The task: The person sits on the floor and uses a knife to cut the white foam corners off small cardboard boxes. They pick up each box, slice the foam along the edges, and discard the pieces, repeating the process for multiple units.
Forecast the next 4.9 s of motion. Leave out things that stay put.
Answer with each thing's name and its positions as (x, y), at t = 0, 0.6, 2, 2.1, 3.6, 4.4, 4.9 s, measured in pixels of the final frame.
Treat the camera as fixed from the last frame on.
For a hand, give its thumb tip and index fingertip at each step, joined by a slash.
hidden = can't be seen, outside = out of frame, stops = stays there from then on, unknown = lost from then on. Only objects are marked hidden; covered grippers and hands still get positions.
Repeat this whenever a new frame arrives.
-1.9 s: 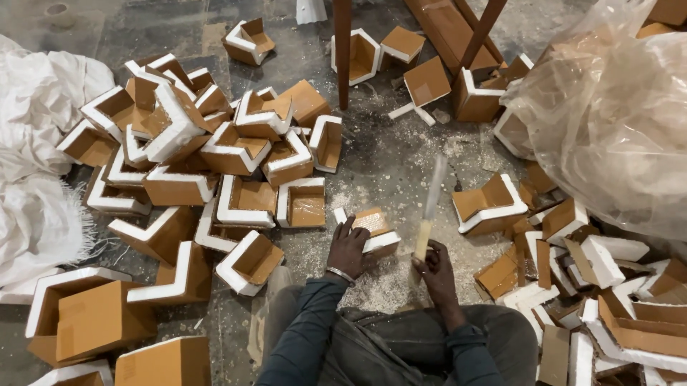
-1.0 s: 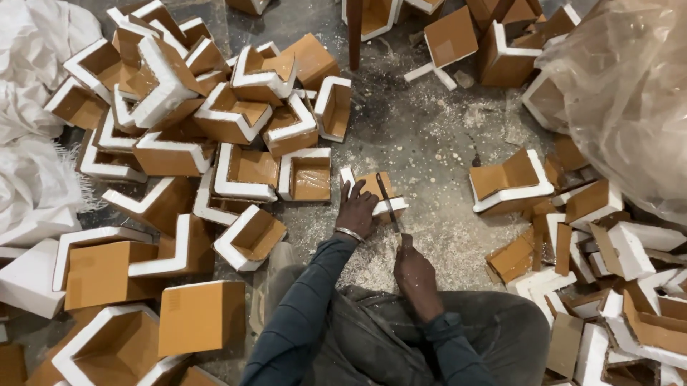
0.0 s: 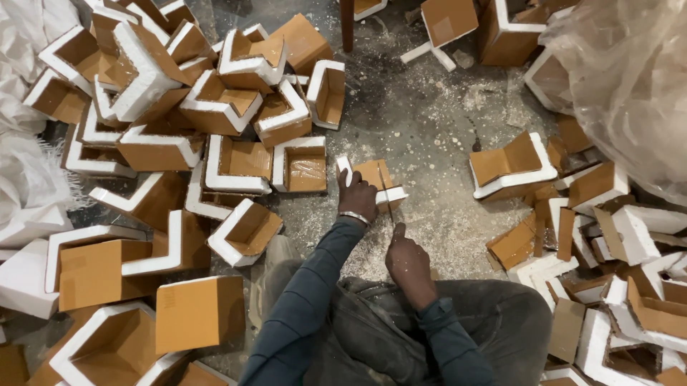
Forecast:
knife with pale handle: (389, 199) (392, 219) (379, 196) (390, 229) (398, 252) (397, 252) (394, 247)
foam-lined cardboard corner box: (372, 183) (373, 183) (373, 182) (375, 184) (383, 223) (382, 212) (379, 211)
left hand: (371, 202)/(370, 198) (370, 207)/(369, 203) (377, 205)/(371, 198) (380, 205)/(371, 200) (404, 195)/(377, 197) (394, 177)/(370, 191) (391, 173)/(366, 188)
right hand: (396, 244)/(403, 229) (401, 258)/(409, 241) (390, 227)/(391, 217) (398, 254)/(400, 241) (407, 279)/(413, 266) (401, 273)/(407, 266) (395, 265)/(400, 254)

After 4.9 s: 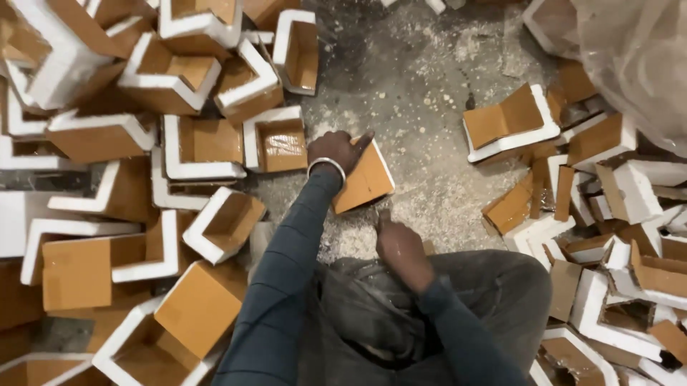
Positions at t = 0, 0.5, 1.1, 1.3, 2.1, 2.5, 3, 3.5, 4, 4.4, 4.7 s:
knife with pale handle: (380, 212) (378, 207) (383, 225) (379, 220) (378, 221) (363, 187) (363, 186) (362, 252) (378, 273) stops
foam-lined cardboard corner box: (363, 175) (362, 173) (365, 173) (363, 171) (356, 171) (353, 170) (353, 174) (342, 180) (339, 219) (330, 218) (331, 207)
L-shaped foam and cardboard offcut: hidden hidden hidden hidden hidden hidden hidden (366, 168) (404, 211) outside hidden
left hand: (373, 132)/(347, 151) (371, 128)/(346, 148) (373, 128)/(347, 149) (374, 129)/(348, 146) (362, 120)/(339, 141) (362, 118)/(335, 138) (364, 123)/(339, 141) (355, 128)/(334, 143) (324, 177)/(341, 168) (329, 168)/(334, 177) (317, 160)/(329, 170)
right hand: (383, 230)/(388, 218) (383, 231)/(385, 220) (393, 250)/(396, 235) (386, 242)/(392, 225) (387, 250)/(390, 230) (370, 215)/(373, 208) (368, 222)/(369, 213) (376, 280)/(382, 262) (418, 251)/(429, 228) outside outside

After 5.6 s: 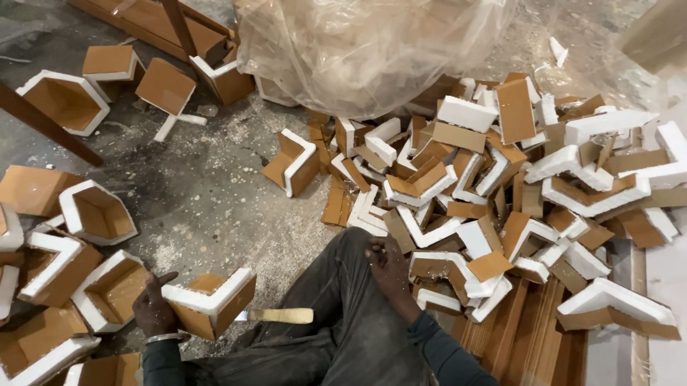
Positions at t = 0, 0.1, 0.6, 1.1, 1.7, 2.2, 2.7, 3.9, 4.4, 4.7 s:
knife with pale handle: (274, 315) (274, 315) (274, 315) (274, 315) (249, 319) (236, 290) (238, 297) (246, 294) stops
foam-lined cardboard corner box: (210, 303) (211, 304) (225, 295) outside stops
left hand: (148, 274)/(170, 275) (149, 274)/(172, 275) (169, 276)/(175, 282) (21, 362)/outside (185, 355)/(173, 354) (178, 353)/(166, 354) (178, 352)/(166, 352) (176, 352)/(165, 352) (172, 352)/(151, 354) (181, 351)/(166, 352)
right hand: (367, 251)/(373, 241) (368, 251)/(372, 242) (371, 244)/(377, 235) (373, 238)/(377, 234) (284, 329)/(268, 308) (283, 307)/(262, 293) (279, 307)/(261, 297) (283, 304)/(263, 288) stops

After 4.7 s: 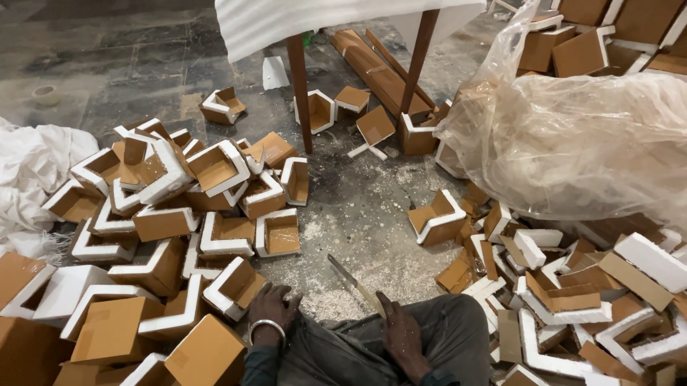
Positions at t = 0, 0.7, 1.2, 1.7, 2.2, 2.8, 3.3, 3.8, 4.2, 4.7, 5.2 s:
knife with pale handle: (360, 286) (363, 290) (362, 291) (361, 287) (361, 288) (362, 288) (361, 289) (365, 277) (476, 207) (463, 177) (423, 111)
foam-lined cardboard corner box: (436, 218) (436, 218) (436, 218) (436, 218) (436, 218) (436, 218) (436, 218) (436, 218) (436, 218) (350, 266) (325, 323)
left hand: (300, 296)/(289, 290) (302, 296)/(289, 290) (302, 297)/(288, 287) (302, 295)/(288, 286) (301, 294)/(286, 282) (303, 296)/(290, 288) (302, 295)/(289, 285) (302, 297)/(289, 289) (300, 298)/(288, 291) (329, 267)/(320, 258) (343, 240)/(334, 232)
right hand: (382, 323)/(377, 294) (385, 324)/(382, 293) (385, 325)/(379, 301) (384, 323)/(380, 297) (384, 325)/(378, 298) (385, 322)/(380, 295) (385, 323)/(381, 295) (387, 314)/(387, 289) (489, 233)/(496, 222) (487, 201)/(487, 188) (437, 125)/(438, 119)

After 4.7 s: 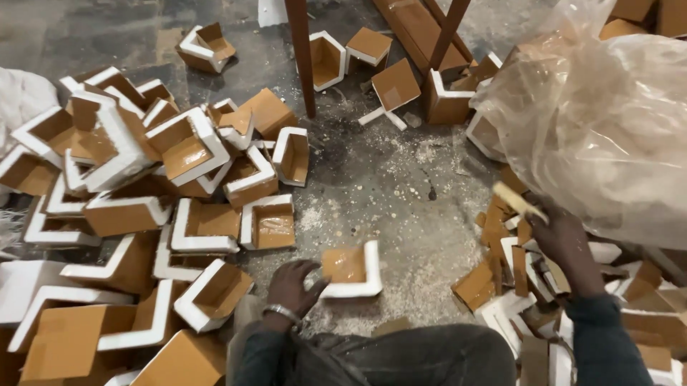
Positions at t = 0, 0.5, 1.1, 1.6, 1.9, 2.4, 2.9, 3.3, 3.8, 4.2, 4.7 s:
knife with pale handle: (511, 197) (467, 93) (479, 115) (463, 122) (416, 50) (435, 65) (334, 56) (333, 78) (326, 54) (317, 69) (341, 83)
foam-lined cardboard corner box: (351, 270) (318, 302) stops
foam-lined cardboard corner box: (449, 99) (445, 91) (440, 136) (399, 143) stops
foam-lined cardboard corner box: (395, 85) (395, 85) (395, 85) (395, 85) (395, 85) (425, 94) (355, 78) stops
left hand: (326, 281)/(317, 266) (344, 244)/(335, 232) (348, 240)/(339, 229) (351, 240)/(343, 229) (351, 240)/(343, 230) (351, 240)/(342, 230) (353, 238)/(346, 227) (356, 237)/(348, 227) (358, 245)/(351, 233) stops
right hand: (529, 216)/(531, 198) (472, 102)/(474, 93) (513, 113)/(510, 104) (495, 108)/(492, 106) (427, 71)/(427, 54) (456, 78)/(448, 64) (357, 76)/(349, 63) (342, 87)/(340, 82) (343, 74)/(339, 61) (329, 80)/(326, 71) (362, 95)/(360, 85)

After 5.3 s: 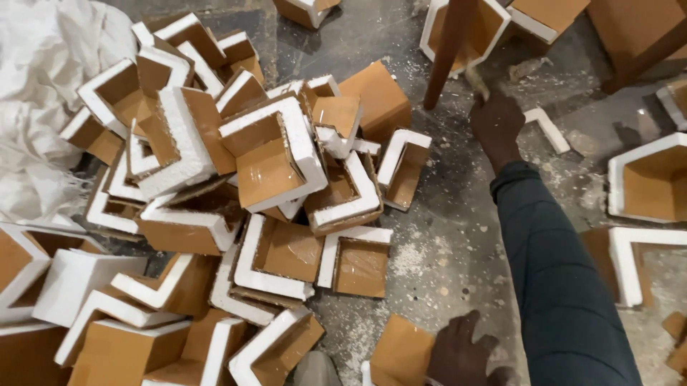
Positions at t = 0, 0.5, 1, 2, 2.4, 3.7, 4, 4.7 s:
knife with pale handle: (474, 80) (489, 108) (501, 47) (570, 158) (592, 42) (638, 157) (541, 223) outside
foam-lined cardboard corner box: (398, 352) (398, 352) (398, 352) (398, 352) (398, 352) (398, 352) (398, 352) (407, 367)
foam-lined cardboard corner box: (467, 32) (459, 49) (456, 43) (524, 184) (518, 293) (518, 293) (518, 293) (597, 342)
foam-lined cardboard corner box: (545, 18) (545, 18) (545, 18) (545, 18) (528, 27) (519, 200) stops
L-shaped white foam strip: (543, 120) (543, 120) (543, 120) (532, 237) hidden (479, 288) stops
left hand: (513, 370)/(492, 341) (489, 374)/(477, 346) (499, 379)/(482, 351) (492, 377)/(480, 345) (495, 377)/(481, 342) (483, 363)/(473, 331) (464, 345)/(455, 322) (406, 357)/(393, 339)
right hand: (481, 88)/(494, 87) (508, 119)/(510, 106) (505, 61)/(520, 36) (589, 143)/(590, 131) (610, 71)/(615, 55) (677, 175)/(685, 156) (562, 262)/(565, 242) outside

